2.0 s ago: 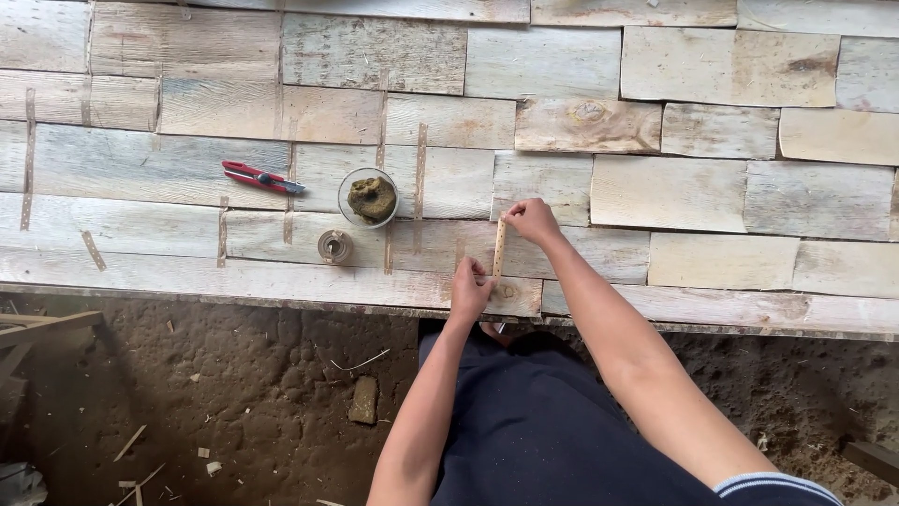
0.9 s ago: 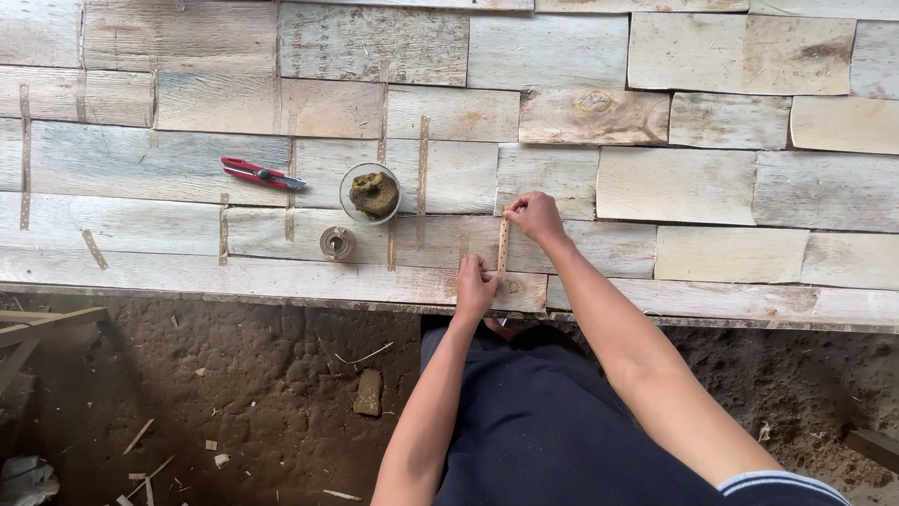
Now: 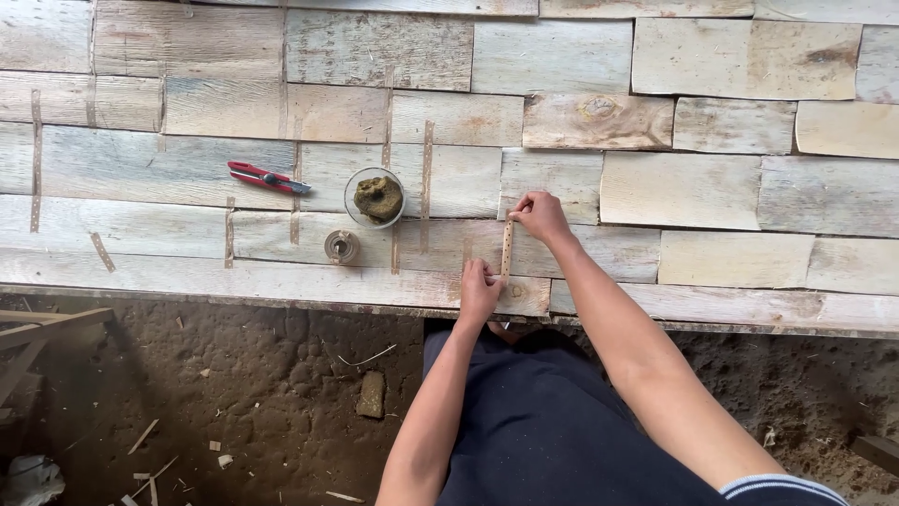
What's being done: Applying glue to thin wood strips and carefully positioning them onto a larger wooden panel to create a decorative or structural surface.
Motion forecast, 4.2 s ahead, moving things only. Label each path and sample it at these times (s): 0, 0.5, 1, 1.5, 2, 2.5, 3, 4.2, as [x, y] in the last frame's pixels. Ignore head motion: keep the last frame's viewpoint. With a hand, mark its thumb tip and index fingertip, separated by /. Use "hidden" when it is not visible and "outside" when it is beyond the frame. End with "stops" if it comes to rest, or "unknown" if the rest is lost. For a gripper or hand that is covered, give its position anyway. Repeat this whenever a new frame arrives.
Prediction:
left hand: [503, 285]/[488, 275] [501, 283]/[489, 274] [493, 282]/[491, 274] [487, 282]/[490, 277] [490, 253]/[495, 237] [483, 225]/[508, 208] [502, 218]/[507, 211] [504, 216]/[504, 214]
right hand: [510, 218]/[513, 212] [510, 277]/[509, 275] [508, 285]/[506, 283] [507, 286]/[506, 286] [504, 284]/[505, 286] [504, 285]/[506, 287] [502, 287]/[504, 290] [505, 296]/[505, 304]

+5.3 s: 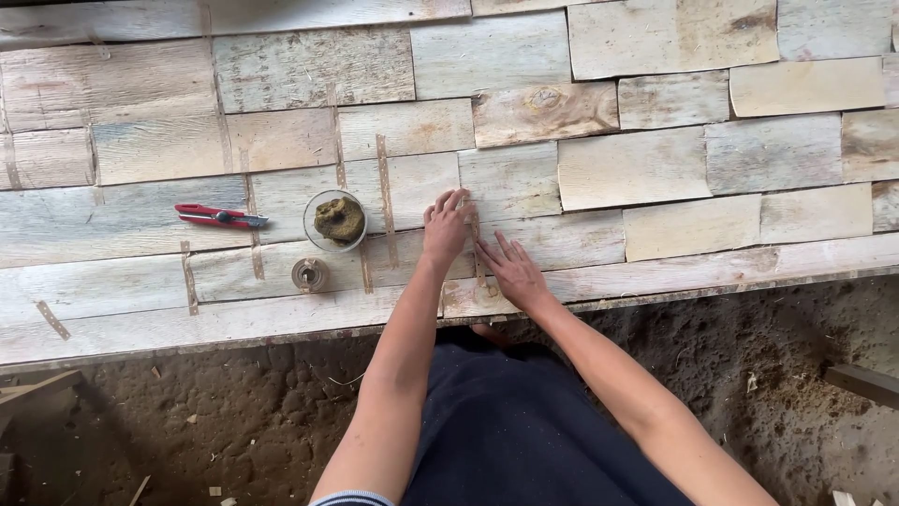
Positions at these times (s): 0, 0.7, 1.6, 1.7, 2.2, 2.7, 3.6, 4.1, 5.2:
left hand: [455, 226]/[475, 212] [462, 227]/[476, 210] [453, 245]/[474, 207] [452, 258]/[473, 220] [489, 316]/[485, 290] [485, 316]/[483, 287] [483, 304]/[486, 286] [485, 321]/[489, 303] [288, 321]/[285, 302]
right hand: [506, 268]/[473, 248] [493, 273]/[471, 247] [494, 313]/[476, 290] [494, 312]/[475, 290] [494, 293]/[471, 273] [484, 270]/[469, 240] [477, 247]/[465, 225] [477, 251]/[465, 220] [356, 274]/[359, 265]

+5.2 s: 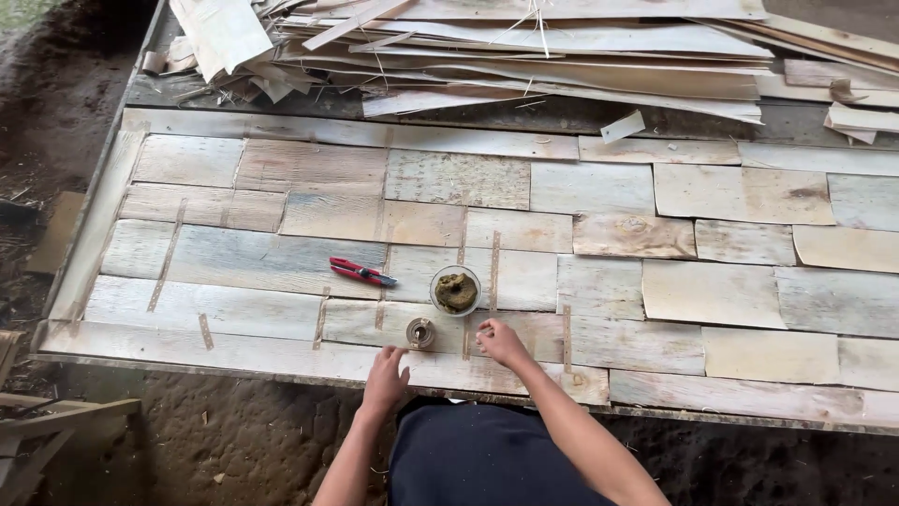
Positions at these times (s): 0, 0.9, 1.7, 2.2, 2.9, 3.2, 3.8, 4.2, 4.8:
roll of brown paper tape: [421, 333] [420, 332] [429, 315] [441, 322] [447, 336] [450, 334] stops
glass bowl with sponge: [455, 291] [456, 293] [448, 310] stops
left hand: [407, 368]/[407, 351] [419, 351]/[418, 318] [439, 325]/[433, 295] [451, 341]/[442, 300] [458, 343]/[456, 332] [457, 338]/[461, 326] [462, 347]/[465, 326] stops
right hand: [476, 337]/[476, 331] [472, 306]/[478, 299] [456, 302]/[455, 301] [435, 326]/[439, 306] [447, 320]/[454, 304] [450, 327]/[458, 303] stops

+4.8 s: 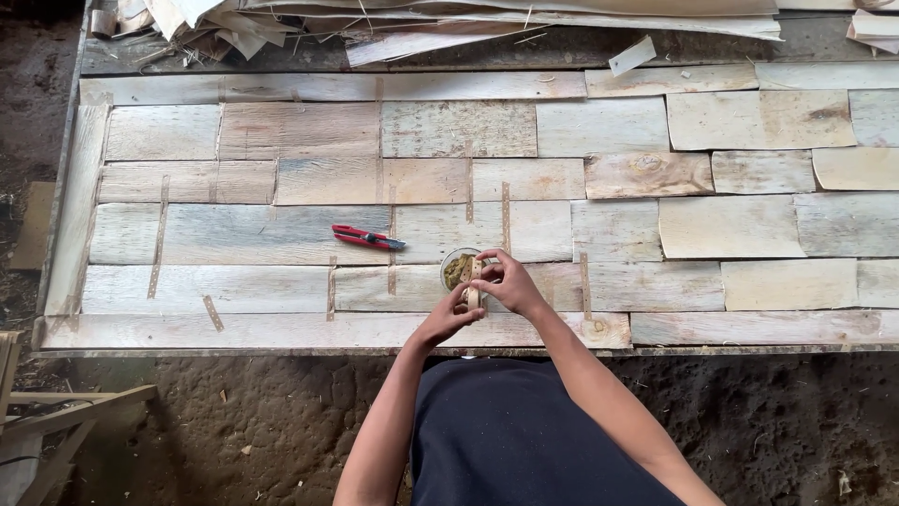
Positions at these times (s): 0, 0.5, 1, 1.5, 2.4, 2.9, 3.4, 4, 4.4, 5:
roll of brown paper tape: [471, 302] [474, 323] [468, 323] [463, 305] [465, 310] [460, 311] [460, 310] [458, 312] [460, 311] [465, 310]
perforated paper tape strip: [476, 275] [499, 289] [506, 289] [480, 268] [480, 275] [481, 276] [480, 276] [479, 275] [478, 275] [470, 263]
left hand: [486, 312]/[481, 283] [493, 340]/[490, 312] [484, 333]/[486, 305] [479, 304]/[477, 288] [479, 309]/[473, 289] [472, 305]/[469, 292] [474, 313]/[470, 295] [474, 311]/[470, 294] [471, 306]/[471, 295] [468, 300]/[481, 296]
right hand: [472, 285]/[476, 257] [494, 255]/[506, 232] [528, 242]/[539, 219] [476, 289]/[479, 290] [473, 296]/[474, 285] [470, 301]/[469, 289] [468, 299]/[468, 290] [468, 302]/[466, 287] [468, 303]/[469, 289] [468, 295]/[470, 279]

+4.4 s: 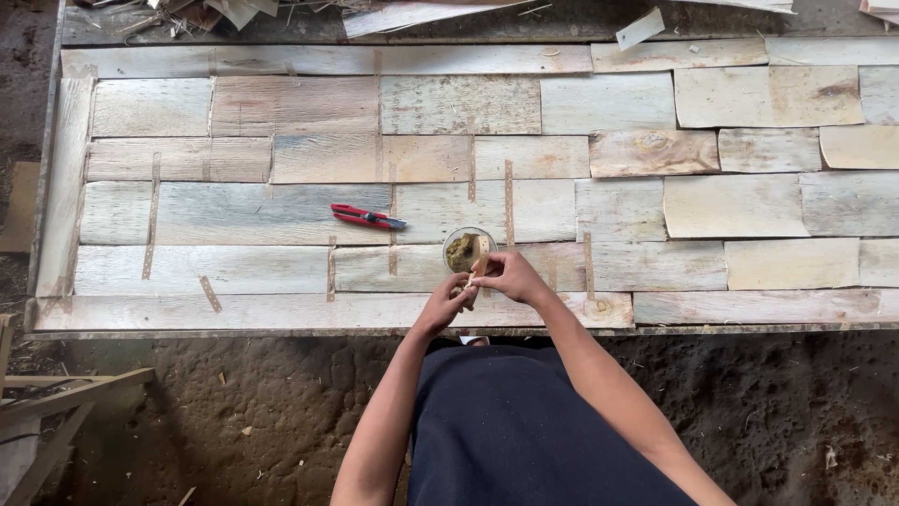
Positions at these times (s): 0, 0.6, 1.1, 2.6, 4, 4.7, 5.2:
roll of brown paper tape: [464, 292] [470, 291] [470, 292] [407, 282] stops
perforated paper tape strip: [482, 256] [474, 243] [471, 244] [509, 239] [431, 240] [438, 234] [430, 243]
left hand: [475, 287]/[473, 277] [472, 281]/[485, 277] [472, 283]/[485, 281] [427, 290]/[401, 260] [463, 287]/[472, 264] [471, 293]/[466, 253] [475, 296]/[472, 253]
right hand: [472, 284]/[473, 270] [472, 276]/[473, 260] [469, 279]/[473, 264] [502, 253]/[504, 245] [473, 263]/[474, 259] [472, 263]/[471, 269] [480, 263]/[476, 263]

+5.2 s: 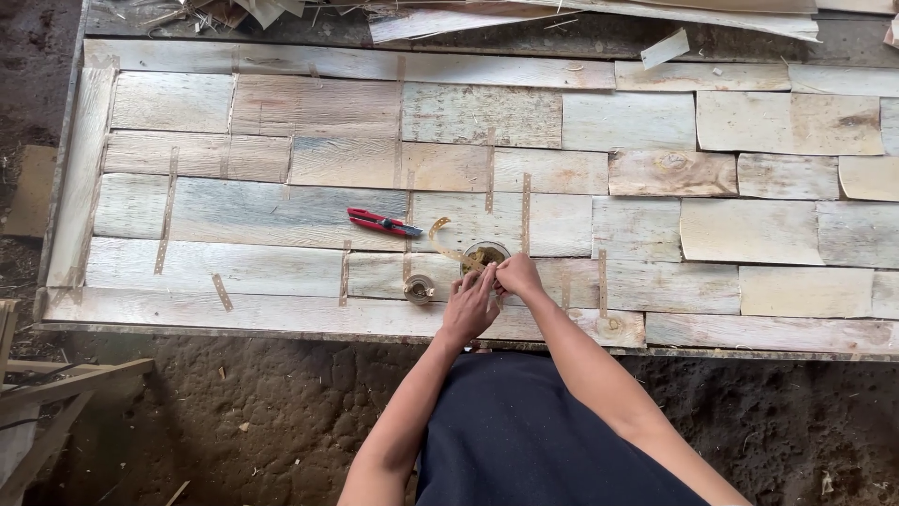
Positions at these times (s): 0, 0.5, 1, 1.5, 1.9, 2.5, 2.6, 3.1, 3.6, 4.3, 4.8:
glass bowl with sponge: [486, 264] [486, 264] [486, 264] [486, 264] [486, 264] [486, 264] [486, 264] [486, 264] [486, 264] [448, 246] [439, 252]
perforated paper tape strip: [449, 252] [454, 244] [461, 243] [466, 246] [471, 255] [492, 271] [495, 270] [510, 263] [526, 241] [547, 217] [521, 251]
left hand: [492, 307]/[492, 263] [494, 304]/[495, 258] [488, 302]/[488, 256] [486, 301]/[483, 253] [491, 298]/[486, 251] [492, 301]/[486, 248] [493, 301]/[487, 248] [500, 300]/[488, 248] [497, 301]/[490, 253] [460, 267]/[461, 267] [515, 239]/[517, 232]
right hand: [499, 274]/[494, 274] [498, 271]/[495, 272] [496, 273]/[490, 278] [497, 276]/[497, 278] [508, 276]/[507, 276] [524, 269]/[525, 271] [526, 267]/[526, 270] [541, 256]/[540, 258] [566, 238]/[561, 238] [591, 197]/[572, 216] [536, 214]/[541, 252]

